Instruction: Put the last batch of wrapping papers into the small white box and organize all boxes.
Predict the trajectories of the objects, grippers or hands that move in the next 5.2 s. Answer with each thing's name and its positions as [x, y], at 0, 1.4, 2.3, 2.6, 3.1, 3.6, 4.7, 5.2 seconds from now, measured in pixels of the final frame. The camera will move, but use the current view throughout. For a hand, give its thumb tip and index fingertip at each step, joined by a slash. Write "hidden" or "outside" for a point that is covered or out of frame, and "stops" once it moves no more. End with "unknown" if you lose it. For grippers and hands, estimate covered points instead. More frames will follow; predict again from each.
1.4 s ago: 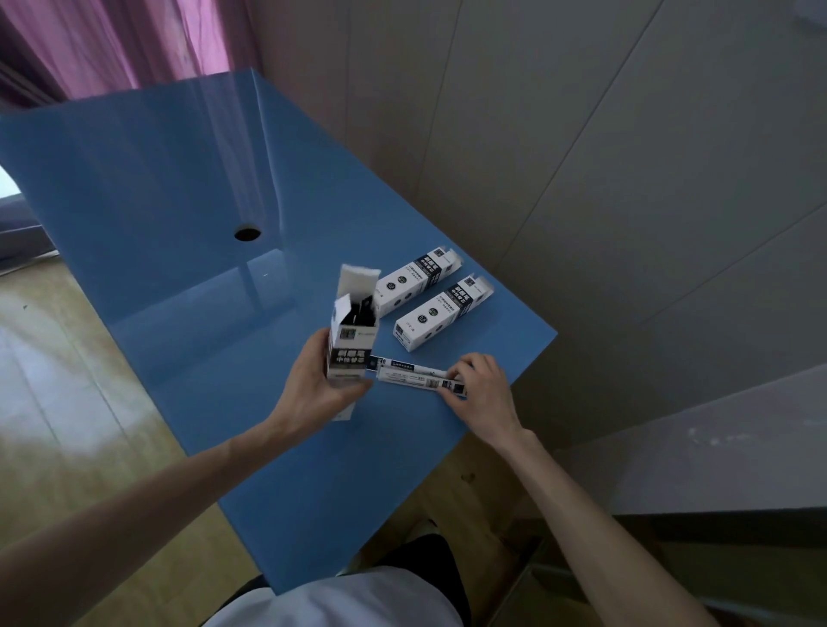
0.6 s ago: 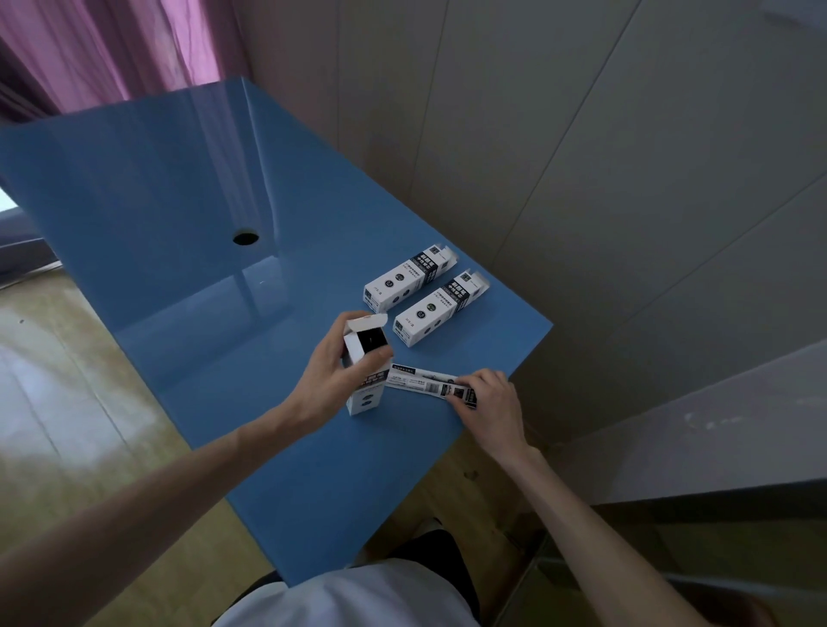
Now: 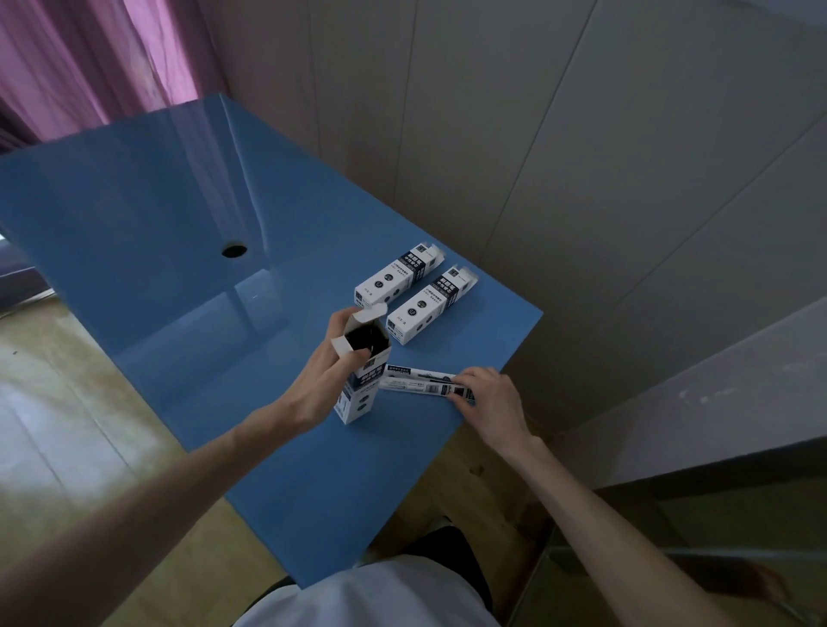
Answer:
small white pen-refill box: [362, 375] [366, 383] [345, 380] [355, 376] [358, 369] [354, 372] [477, 312] [477, 312]
small white pen-refill box: [429, 305] [429, 305] [429, 305] [429, 305] [429, 305] [429, 305] [484, 265] [491, 255]
bunch of black-and-white wrappers: [425, 383] [442, 278] [423, 290] [408, 290] [387, 315] hidden hidden hidden
single black-and-white wrapper: hidden [431, 370] [431, 370] [431, 370] [431, 370] [425, 367] [509, 300] [539, 255]
left hand: [367, 351]/[376, 318] [380, 332]/[397, 300] [379, 339]/[397, 312] [387, 336]/[400, 304] [388, 335]/[395, 296] [398, 350]/[383, 313] [455, 289]/[447, 263] [454, 292]/[445, 255]
right hand: [448, 393]/[451, 380] [488, 283]/[474, 280] [455, 275]/[444, 266] [404, 289]/[410, 273] [390, 305]/[388, 297] [430, 358]/[438, 345] [505, 312]/[504, 308] [526, 266]/[526, 262]

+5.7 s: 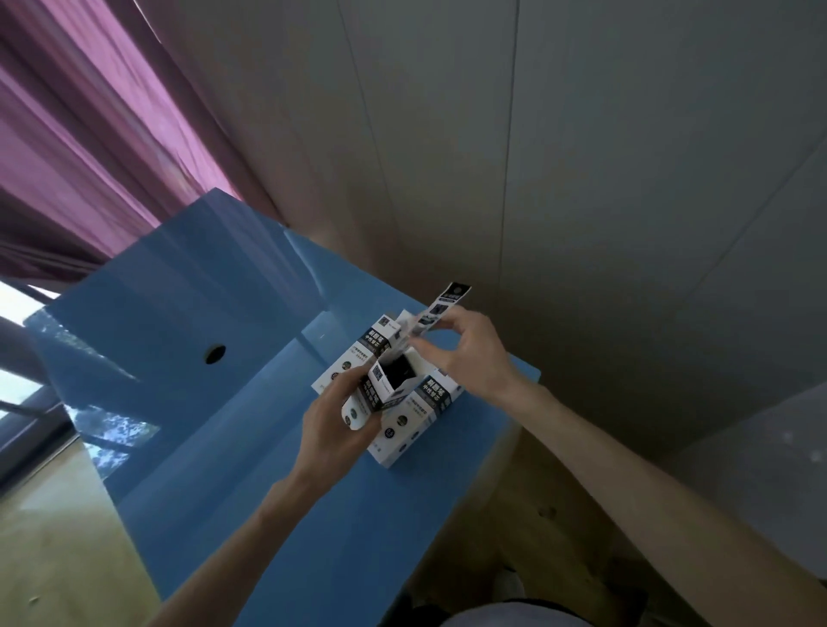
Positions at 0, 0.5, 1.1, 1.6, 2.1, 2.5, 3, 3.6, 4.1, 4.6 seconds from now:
small white pen-refill box: [412, 419] [412, 419] [412, 419] [412, 419] [412, 419] [420, 417] [425, 405] [308, 478] [124, 592] outside
single black-and-white wrapper: [430, 317] [429, 336] [415, 364] hidden hidden hidden hidden hidden hidden hidden
left hand: [377, 416]/[372, 368] [371, 420]/[374, 376] [378, 422]/[380, 375] [382, 421]/[384, 376] [401, 382]/[387, 345] [406, 378]/[394, 354] [421, 449]/[418, 408] [360, 508]/[348, 436] [266, 467]/[299, 467] [268, 529]/[307, 528]
right hand: [410, 340]/[408, 332] [410, 350]/[413, 342] [408, 364]/[406, 354] [422, 360]/[408, 360] [464, 360]/[473, 344] [437, 395]/[468, 371] [439, 383]/[463, 373] [395, 418]/[416, 409] [298, 503]/[315, 467] [302, 531]/[307, 503]

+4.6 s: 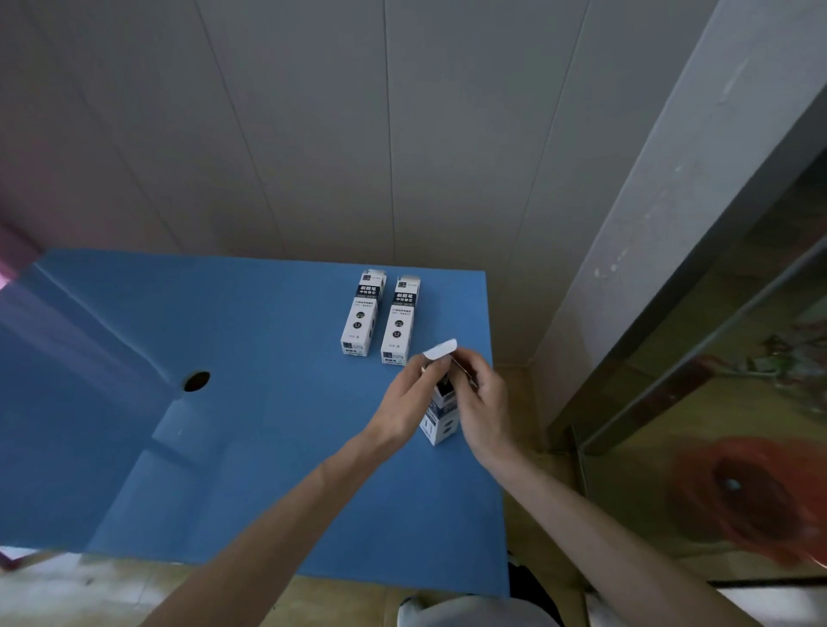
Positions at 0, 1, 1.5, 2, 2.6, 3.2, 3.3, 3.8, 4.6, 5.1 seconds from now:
small white pen-refill box: [439, 403] [448, 423] [448, 425] [449, 421] [453, 422] [454, 419] [454, 418] [452, 407] [445, 326] [436, 320]
left hand: [445, 356]/[453, 364] [440, 378]/[448, 381] [434, 376]/[453, 378] [421, 378]/[458, 388] [431, 368]/[455, 373] [437, 371]/[454, 373] [442, 370]/[458, 371] [436, 364]/[458, 372] [407, 294]/[397, 281] [418, 292]/[420, 277]
right hand: [454, 363]/[444, 349] [456, 368]/[444, 370] [460, 370]/[442, 374] [449, 379]/[440, 369] [462, 383]/[449, 367] [459, 386]/[448, 369] [460, 388]/[450, 368] [457, 388]/[450, 360] [435, 298]/[439, 282] [428, 291]/[429, 283]

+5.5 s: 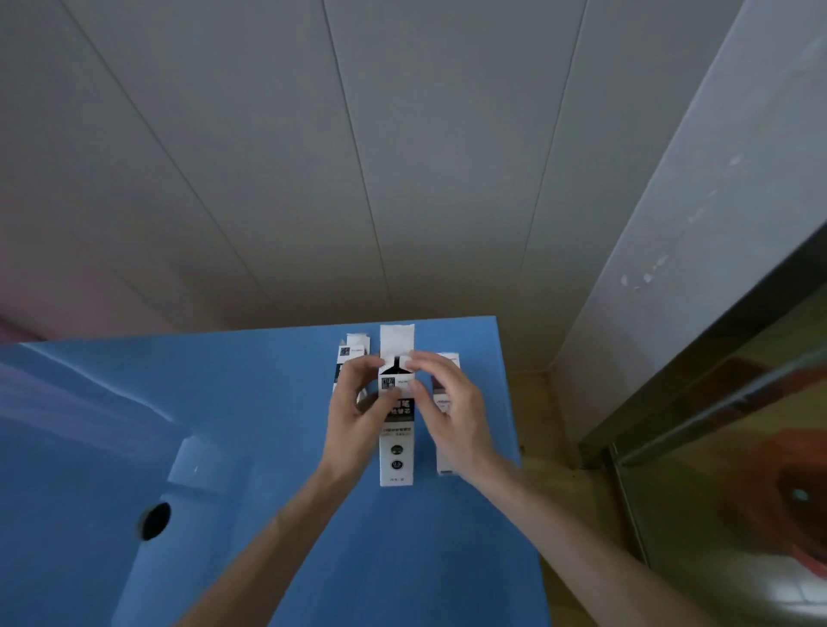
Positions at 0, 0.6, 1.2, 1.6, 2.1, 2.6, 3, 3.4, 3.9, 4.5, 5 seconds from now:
small white pen-refill box: [397, 421] [365, 504] [363, 504] [367, 499] [369, 500] [371, 499] [371, 497] [399, 445] [406, 432] [379, 438] [379, 438]
small white pen-refill box: [349, 366] [349, 366] [349, 366] [349, 366] [349, 366] [349, 366] [349, 366] [355, 397] [368, 396] [354, 424] [341, 472]
left hand: [395, 391]/[387, 368] [365, 443]/[373, 420] [355, 451]/[371, 428] [363, 462]/[370, 426] [372, 469]/[370, 422] [371, 474]/[372, 431] [364, 447]/[373, 430] [355, 380]/[357, 364] [351, 374]/[350, 350] [322, 382]/[322, 369] [297, 460]/[299, 441]
right hand: [415, 377]/[409, 363] [382, 451]/[396, 413] [376, 467]/[382, 438] [382, 450]/[384, 429] [384, 453]/[383, 432] [383, 460]/[382, 445] [388, 466]/[383, 442] [407, 390]/[410, 365] [380, 371]/[393, 343] [344, 367]/[339, 361] [320, 448]/[319, 439]

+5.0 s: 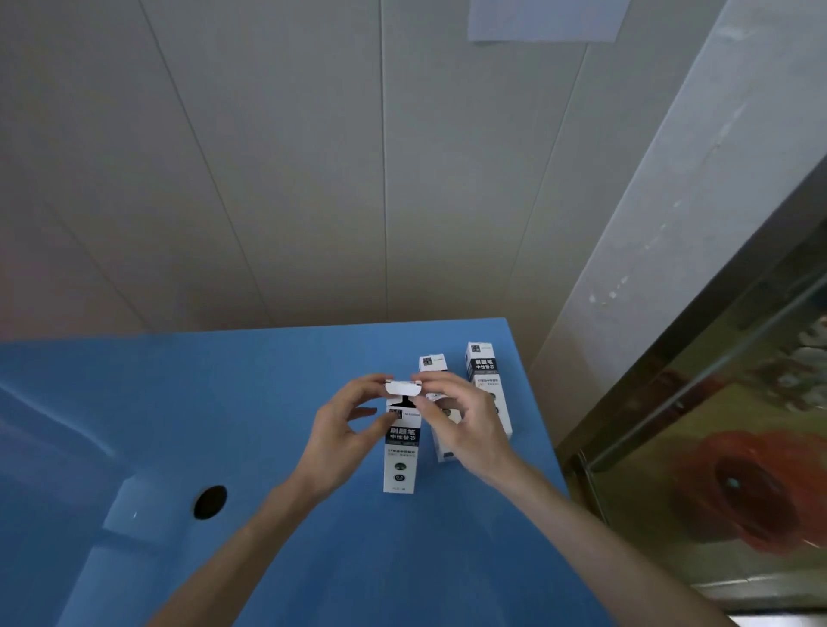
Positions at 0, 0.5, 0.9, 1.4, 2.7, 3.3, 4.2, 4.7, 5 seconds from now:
small white pen-refill box: [442, 407] [442, 407] [442, 407] [442, 407] [437, 412] [447, 445] stops
small white pen-refill box: [402, 440] [398, 461] [401, 473] [403, 474] [405, 404] [414, 441] [424, 448] stops
left hand: [392, 411]/[396, 393] [387, 433]/[389, 425] [386, 442]/[377, 453] [393, 448]/[406, 434] [408, 390]/[389, 370] [422, 409]/[422, 420] [463, 418]/[454, 401] [451, 424]/[441, 406] [452, 423]/[441, 405]
right hand: [417, 397]/[412, 391] [415, 424]/[405, 408] [420, 442]/[412, 423] [424, 446]/[413, 432] [420, 391]/[420, 381] [446, 404]/[441, 396] [470, 384]/[453, 391] [472, 395]/[491, 389] [467, 412]/[493, 380]

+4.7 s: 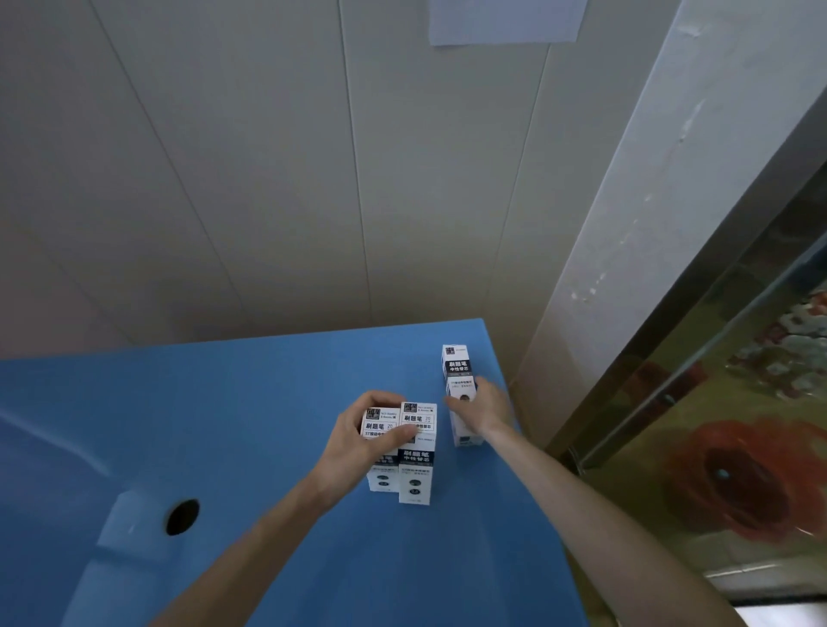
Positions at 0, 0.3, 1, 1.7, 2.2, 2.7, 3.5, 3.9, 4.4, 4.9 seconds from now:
small white pen-refill box: [461, 393] [454, 403] [461, 473] [455, 482] [464, 508] [464, 522] [465, 533] [469, 538] [474, 550] [467, 545]
small white pen-refill box: [416, 454] [418, 455] [420, 477] [421, 483] [427, 510] [428, 520] [426, 530] [432, 533] [433, 552] [431, 550]
small white pen-refill box: [382, 451] [382, 451] [383, 472] [386, 482] [388, 509] [389, 521] [390, 531] [392, 540] [392, 561] [393, 557]
left hand: [414, 428]/[404, 411] [414, 427]/[404, 410] [416, 442]/[406, 434] [416, 432]/[409, 433] [421, 450]/[413, 460] [419, 472]/[410, 465] [421, 482]/[404, 467] [426, 533]/[425, 475] [422, 484]/[421, 466] [380, 515]/[355, 486]
right hand: [445, 397]/[465, 391] [438, 415]/[464, 382] [459, 438]/[454, 422] [436, 437]/[443, 442] [451, 457]/[452, 462] [450, 474]/[452, 479] [449, 486]/[454, 480] [453, 532]/[476, 469] [446, 488]/[472, 441] [458, 528]/[486, 492]

